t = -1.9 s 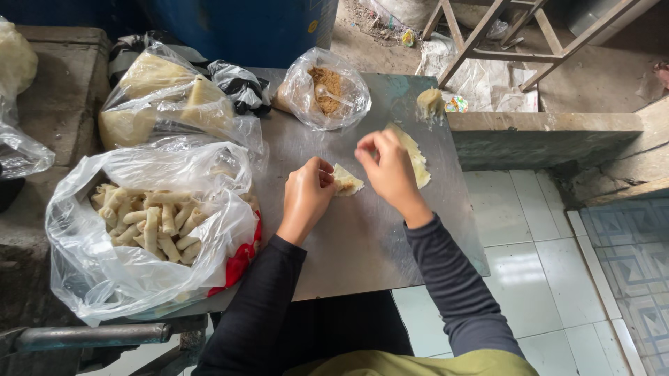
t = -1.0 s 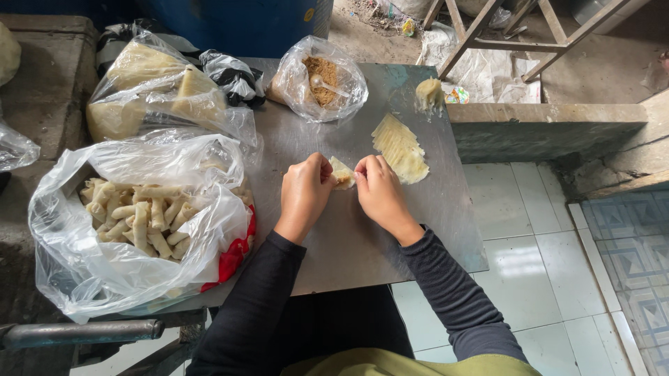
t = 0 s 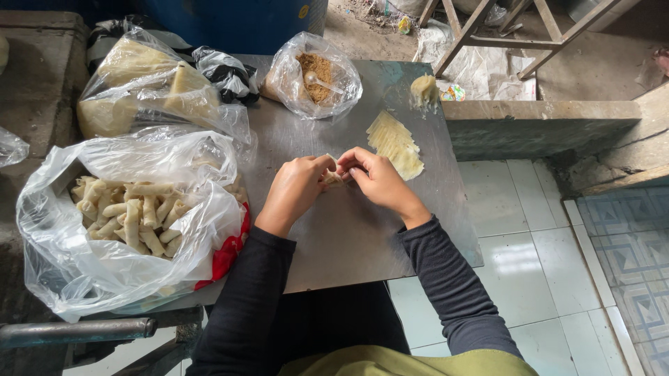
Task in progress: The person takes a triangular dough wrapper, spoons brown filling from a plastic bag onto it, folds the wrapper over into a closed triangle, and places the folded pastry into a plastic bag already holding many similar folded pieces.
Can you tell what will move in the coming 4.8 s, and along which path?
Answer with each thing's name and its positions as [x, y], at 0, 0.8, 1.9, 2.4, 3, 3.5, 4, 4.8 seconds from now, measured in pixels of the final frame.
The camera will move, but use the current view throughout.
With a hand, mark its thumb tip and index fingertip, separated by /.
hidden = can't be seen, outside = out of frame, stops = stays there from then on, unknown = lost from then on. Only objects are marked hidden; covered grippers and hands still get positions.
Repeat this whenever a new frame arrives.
triangular dough wrapper: [336, 175] [338, 172] [333, 165] [330, 161] [330, 167] [328, 160] [330, 158] [326, 150]
left hand: [326, 186]/[330, 170] [326, 187]/[331, 179] [328, 180]/[323, 174] [324, 168]/[322, 169] [324, 168]/[323, 167] [326, 166]/[316, 164] [324, 163]/[320, 162] [329, 154]/[320, 146]
right hand: [352, 170]/[340, 164] [354, 177]/[359, 175] [339, 179]/[333, 173] [337, 178]/[333, 170] [332, 168]/[335, 161] [333, 162]/[339, 160] [335, 161]/[338, 157] [376, 162]/[380, 150]

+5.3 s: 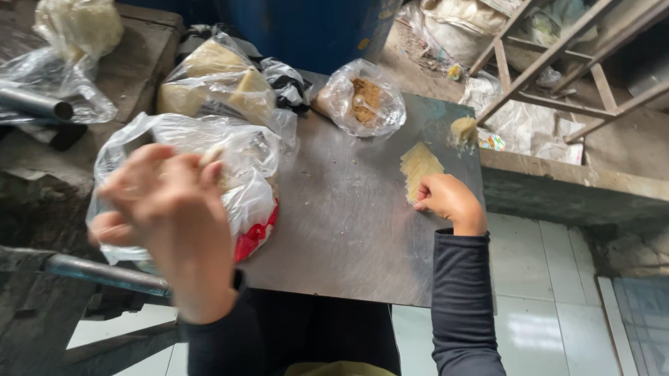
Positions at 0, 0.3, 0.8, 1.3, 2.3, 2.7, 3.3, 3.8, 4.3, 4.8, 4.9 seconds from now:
triangular dough wrapper: hidden [417, 197] [448, 163] [362, 191] [390, 203] [373, 197] [367, 196] stops
small clear plastic spoon: [363, 104] [363, 104] [363, 104] [363, 104] [376, 108] [381, 109] [389, 153] [378, 196] [384, 209] [395, 120] [386, 105]
left hand: [217, 166]/[197, 173] [338, 194]/[343, 176] [402, 203]/[409, 194] [353, 178]/[348, 170] [383, 195]/[394, 190] [358, 188]/[363, 182] [346, 191]/[349, 178] [345, 189]/[347, 175] [346, 186]/[347, 174] [348, 185]/[354, 173] [349, 187]/[354, 174]
right hand: [419, 207]/[424, 199] [422, 195]/[426, 192] [449, 155]/[445, 155] [397, 143]/[404, 136] [374, 91]/[374, 90] [394, 98]/[387, 103] [428, 154]/[418, 154] [404, 204]/[396, 198] [403, 230]/[395, 221] [423, 132]/[414, 123] [403, 120]/[403, 106]

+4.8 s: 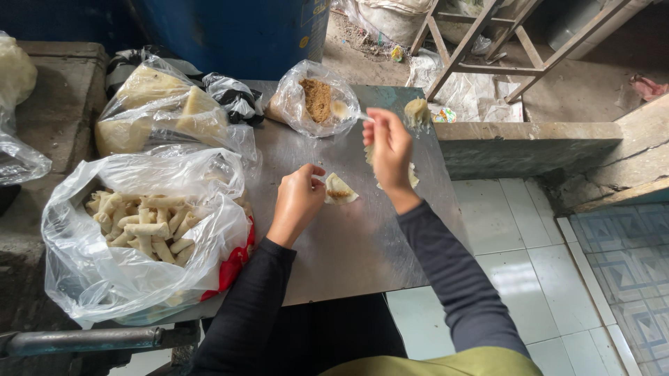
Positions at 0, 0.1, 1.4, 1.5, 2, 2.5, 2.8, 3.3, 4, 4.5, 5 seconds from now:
triangular dough wrapper: [340, 190] [339, 190] [334, 185] [336, 183] [330, 181] [333, 180] [333, 180] [333, 178] [335, 170] [302, 161] hidden
small clear plastic spoon: [350, 113] [338, 99] [313, 103] stops
small white stick: [318, 178] [319, 179] [326, 196] hidden hidden hidden hidden hidden hidden hidden hidden
left hand: [317, 185]/[321, 171] [319, 186]/[321, 172] [326, 202]/[327, 193] [328, 193]/[328, 192] [331, 188]/[323, 181] [331, 185]/[324, 185] [328, 188]/[327, 184] [329, 182]/[326, 178] [333, 164]/[327, 165] [299, 175]/[287, 174] [125, 229]/[101, 221]
right hand: [378, 119]/[368, 112] [357, 111]/[355, 97] [336, 206]/[335, 194] [336, 210]/[336, 193] [336, 187]/[342, 182] [340, 184]/[343, 183] [338, 185]/[341, 180] [336, 178]/[340, 174] [359, 143]/[364, 144] [380, 188]/[383, 182] [402, 177]/[400, 177]

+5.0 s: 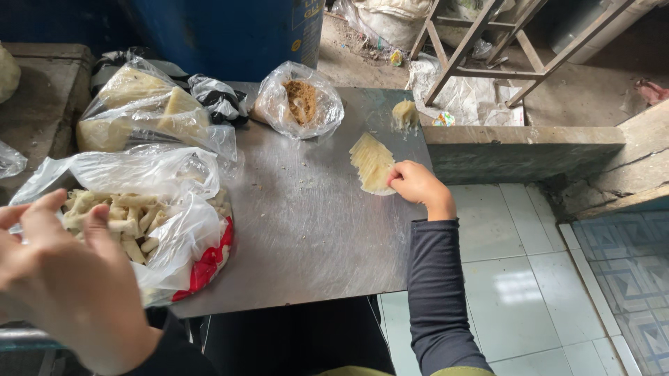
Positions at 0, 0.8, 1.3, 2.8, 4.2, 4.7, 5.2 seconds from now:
triangular dough wrapper: [379, 185] [377, 176] [332, 155] [327, 185] [322, 185] stops
small clear plastic spoon: [298, 104] [298, 104] [298, 104] hidden [337, 173] [329, 186] [348, 183]
left hand: [104, 228]/[79, 220] [362, 182]/[351, 171] [307, 150]/[308, 147] [311, 188]/[304, 175] [298, 186]/[297, 171] [299, 184]/[295, 169] [297, 179]/[297, 171]
right hand: [395, 180]/[393, 180] [382, 159]/[386, 157] [356, 152]/[356, 147] [307, 123]/[305, 118] [371, 163]/[361, 166] [355, 192]/[348, 189] [382, 190]/[374, 186]

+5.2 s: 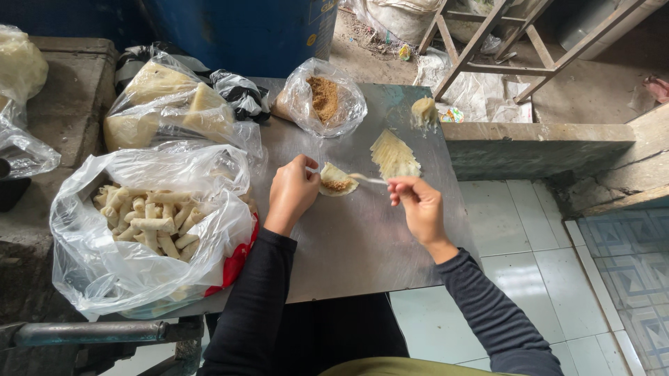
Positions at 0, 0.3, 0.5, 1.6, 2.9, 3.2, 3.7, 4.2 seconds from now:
triangular dough wrapper: [337, 181] [336, 180] [337, 181] [333, 173] stops
small clear plastic spoon: [368, 180] [349, 99] [320, 100] stops
left hand: [313, 175]/[312, 167] [312, 175]/[314, 165] [319, 180]/[316, 167] [328, 185]/[324, 180] [329, 186]/[322, 182] [328, 176]/[320, 173] stops
right hand: [398, 187]/[391, 183] [375, 109]/[371, 97] [351, 127]/[363, 97] [340, 188]/[336, 177] [341, 182]/[341, 178] [335, 173]/[341, 170] stops

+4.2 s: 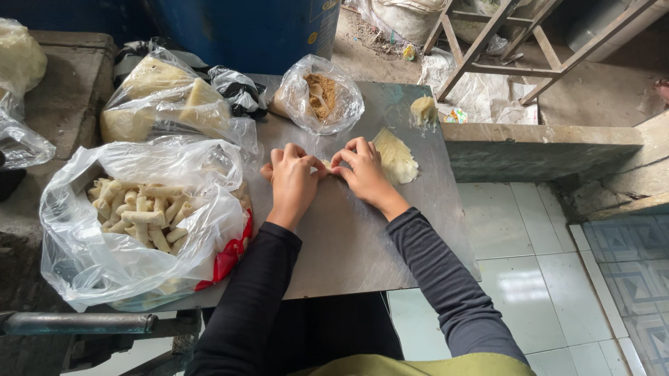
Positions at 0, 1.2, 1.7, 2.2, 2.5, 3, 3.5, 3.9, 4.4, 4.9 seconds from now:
triangular dough wrapper: [329, 167] [323, 155] [324, 152] [332, 151] [250, 158] hidden hidden hidden hidden hidden
triangular dough wrapper: hidden hidden hidden hidden hidden hidden [384, 172] [395, 166] [391, 125] [340, 182]
left hand: [323, 175]/[322, 169] [318, 161]/[318, 153] [316, 153]/[316, 148] [326, 151]/[322, 148] [239, 176]/[234, 175] [257, 201]/[257, 197] [375, 178]/[376, 174] [377, 172]/[377, 165] [343, 159]/[346, 158] [330, 178]/[320, 169]
right hand: [334, 172]/[336, 165] [350, 164]/[325, 153] [341, 155]/[337, 140] [334, 159]/[338, 146] [405, 150]/[406, 145] [386, 186]/[392, 173] [387, 178]/[390, 170] [398, 154]/[400, 152] [395, 127]/[393, 127] [363, 145]/[363, 144]

